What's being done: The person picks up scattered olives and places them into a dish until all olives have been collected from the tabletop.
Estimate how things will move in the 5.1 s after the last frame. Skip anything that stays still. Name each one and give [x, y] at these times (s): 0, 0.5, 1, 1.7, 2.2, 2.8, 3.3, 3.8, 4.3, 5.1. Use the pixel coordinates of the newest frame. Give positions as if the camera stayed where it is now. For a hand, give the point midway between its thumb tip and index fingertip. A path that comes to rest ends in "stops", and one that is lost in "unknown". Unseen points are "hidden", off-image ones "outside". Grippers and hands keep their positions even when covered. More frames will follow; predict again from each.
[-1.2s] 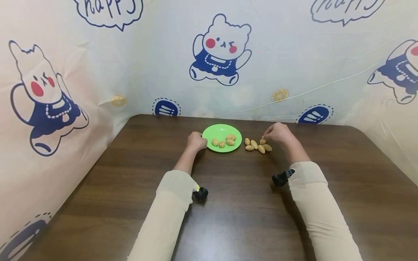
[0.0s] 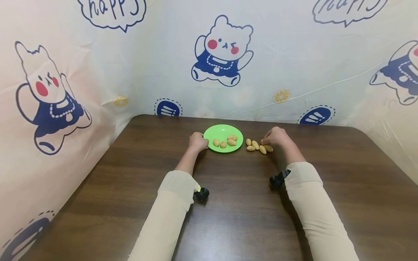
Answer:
tan olive: [264, 142] [264, 142] [260, 139] [247, 131] [235, 131] [223, 134] [221, 138] stops
right hand: [258, 142] [257, 142] [254, 139] [240, 130] [229, 130] [217, 133] [213, 137] [213, 137] [218, 140] [221, 133]

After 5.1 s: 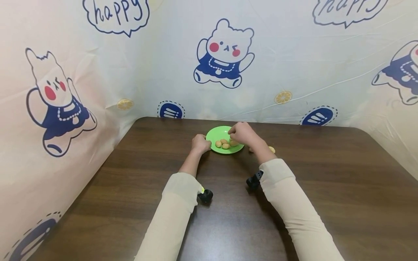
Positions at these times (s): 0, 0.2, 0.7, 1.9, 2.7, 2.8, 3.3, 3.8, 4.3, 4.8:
tan olive: [258, 146] [258, 146] [258, 146] [257, 145] [255, 143] [255, 142] [251, 136] [245, 132] [239, 130] [236, 132]
right hand: [223, 134] [228, 133] [242, 135] [252, 144] [250, 143] [250, 141] [245, 135] [238, 131] [233, 130] [231, 131]

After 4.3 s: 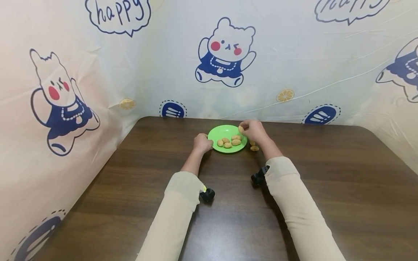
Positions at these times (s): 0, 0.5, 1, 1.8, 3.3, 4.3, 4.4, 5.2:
tan olive: [252, 143] [252, 143] [252, 143] [252, 143] [252, 142] [251, 141] [251, 139] [241, 132]
right hand: [235, 129] [232, 130] [232, 133] [234, 132] [246, 141] [245, 141] [245, 140] [235, 132]

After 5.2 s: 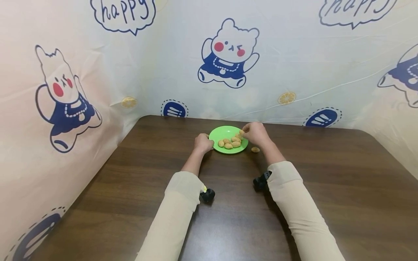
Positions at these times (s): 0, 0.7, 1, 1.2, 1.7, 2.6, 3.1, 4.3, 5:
tan olive: [242, 133] [228, 133] [224, 133] [221, 134] [220, 135] stops
right hand: [236, 133] [222, 132] [218, 133] [216, 133] [214, 134] [212, 137] [212, 137] [229, 133] [256, 139]

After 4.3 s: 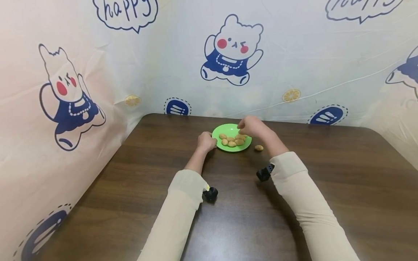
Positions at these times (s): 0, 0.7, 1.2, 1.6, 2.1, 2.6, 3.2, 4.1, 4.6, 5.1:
tan olive: [279, 149] [279, 149] [279, 149] [278, 149] [278, 149] [277, 147] [272, 141] [253, 133] [244, 131] [235, 131]
right hand: [233, 131] [260, 137] [272, 146] [273, 149] [273, 150] [272, 148] [267, 142] [246, 133] [238, 132] [228, 131]

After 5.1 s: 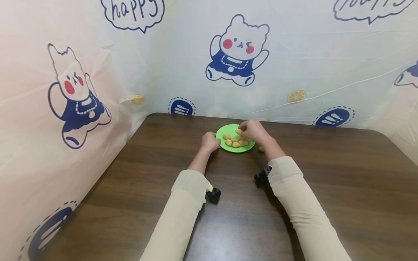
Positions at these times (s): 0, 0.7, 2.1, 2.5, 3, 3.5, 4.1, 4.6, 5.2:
right hand: [232, 131] [227, 132] [229, 136] [232, 132] [240, 134] [252, 142] [257, 149] [257, 148] [256, 145]

